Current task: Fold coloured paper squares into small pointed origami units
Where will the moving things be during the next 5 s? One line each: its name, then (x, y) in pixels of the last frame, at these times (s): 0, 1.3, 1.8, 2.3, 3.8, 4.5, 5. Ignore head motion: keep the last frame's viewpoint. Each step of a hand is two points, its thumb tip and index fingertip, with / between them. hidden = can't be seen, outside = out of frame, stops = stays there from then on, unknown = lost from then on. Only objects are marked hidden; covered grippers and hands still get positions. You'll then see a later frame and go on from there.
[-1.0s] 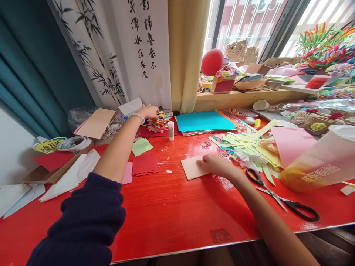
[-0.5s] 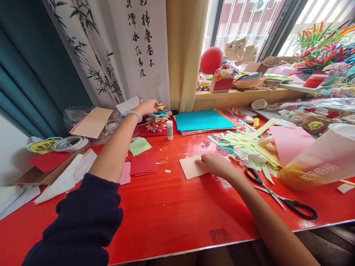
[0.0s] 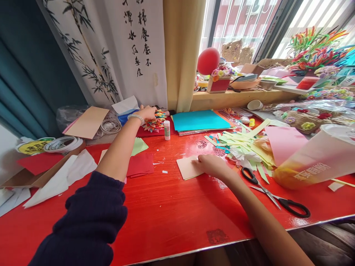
left hand: (156, 120)/(158, 112) (156, 127)/(158, 110) (156, 129)/(157, 110) (155, 130)/(157, 109) (155, 110)/(150, 106) (142, 121)/(143, 107) (132, 93)/(133, 94)

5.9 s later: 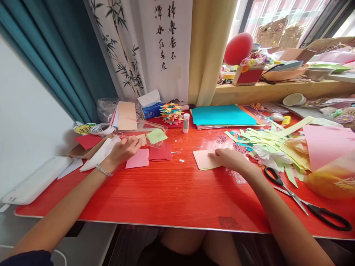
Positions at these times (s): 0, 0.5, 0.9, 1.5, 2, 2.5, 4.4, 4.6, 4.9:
stack of long coloured paper sheets, peach on top: (126, 116) (126, 116) (126, 116) (126, 116) (125, 115) (102, 85) (209, 141) (205, 143) (204, 139)
small stack of peach paper squares: (207, 160) (207, 160) (207, 160) (207, 160) (207, 160) (222, 154) hidden hidden hidden
clear plastic sleeve: (143, 137) (127, 118) (114, 104) (107, 108) (107, 108) hidden (109, 107) (109, 106) (108, 104)
right hand: (210, 154)/(217, 161) (211, 154)/(218, 161) (212, 154)/(218, 162) (210, 154)/(218, 162) (211, 154)/(219, 162) (226, 147)/(234, 152) (210, 137)/(213, 132) (209, 137)/(211, 129) (209, 137)/(210, 128)

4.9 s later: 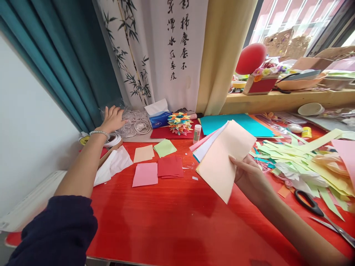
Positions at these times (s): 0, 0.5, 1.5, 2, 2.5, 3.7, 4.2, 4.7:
stack of long coloured paper sheets, peach on top: (225, 158) (235, 147) (247, 202) (251, 208) hidden (194, 175) (195, 180) (196, 181)
clear plastic sleeve: (115, 115) (112, 122) stops
left hand: (131, 118)/(126, 110) (212, 158)/(205, 140) (209, 196)/(202, 184) (214, 206)/(218, 191) unknown
right hand: (230, 155)/(230, 144) (244, 154)/(242, 145) (296, 225)/(308, 197) (292, 229)/(317, 199) (291, 229)/(281, 200) (218, 176)/(217, 176) (218, 180)/(214, 181) (218, 176)/(215, 176)

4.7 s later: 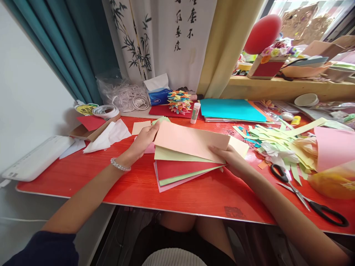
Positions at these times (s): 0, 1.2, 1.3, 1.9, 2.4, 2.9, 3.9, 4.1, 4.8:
stack of long coloured paper sheets, peach on top: (190, 150) (187, 157) (187, 157) (187, 158) (188, 157) (203, 125) (206, 157) stops
right hand: (210, 146)/(207, 148) (207, 150)/(201, 150) (207, 150)/(201, 149) (207, 151)/(201, 153) (207, 150)/(201, 149) (227, 139)/(222, 133) (223, 159)/(223, 138) (227, 159)/(227, 135) (223, 161)/(217, 151)

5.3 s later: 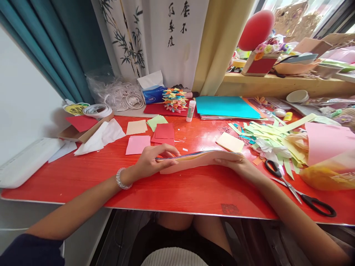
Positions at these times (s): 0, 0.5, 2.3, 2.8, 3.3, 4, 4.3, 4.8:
stack of long coloured paper sheets, peach on top: (199, 160) (202, 152) hidden hidden (120, 87) stops
small stack of peach paper squares: (230, 143) (230, 143) (230, 143) (230, 143) (230, 143) (222, 150) (220, 154) (216, 124)
right hand: (216, 160)/(210, 155) (223, 155)/(224, 161) (227, 162)/(217, 164) (239, 161)/(233, 150) (225, 173)/(224, 158) (225, 155)/(227, 136) (223, 157)/(228, 136) (222, 126)/(224, 122)

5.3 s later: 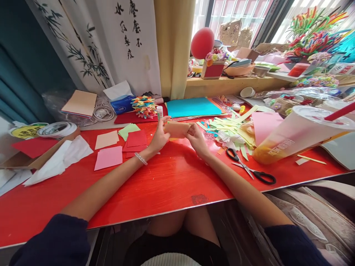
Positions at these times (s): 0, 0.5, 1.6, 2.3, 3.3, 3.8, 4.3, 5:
small stack of peach paper squares: (177, 130) (178, 133) (173, 130) (171, 130) (170, 125) (168, 124) (167, 122) (163, 151)
pale yellow-green paper squares: hidden hidden (185, 127) (182, 133) (176, 137) (177, 136) (181, 136) (175, 134)
left hand: (171, 135)/(170, 118) (172, 140)/(171, 119) (170, 128)/(167, 126) (167, 129)/(164, 126) (168, 122)/(166, 122) (170, 126)/(170, 125) (166, 121)/(167, 125) (146, 153)/(157, 148)
right hand: (184, 134)/(187, 127) (182, 140)/(185, 121) (182, 131)/(180, 129) (182, 131)/(182, 130) (183, 126)/(178, 131) (182, 125)/(183, 134) (185, 125)/(185, 128) (175, 150)/(172, 149)

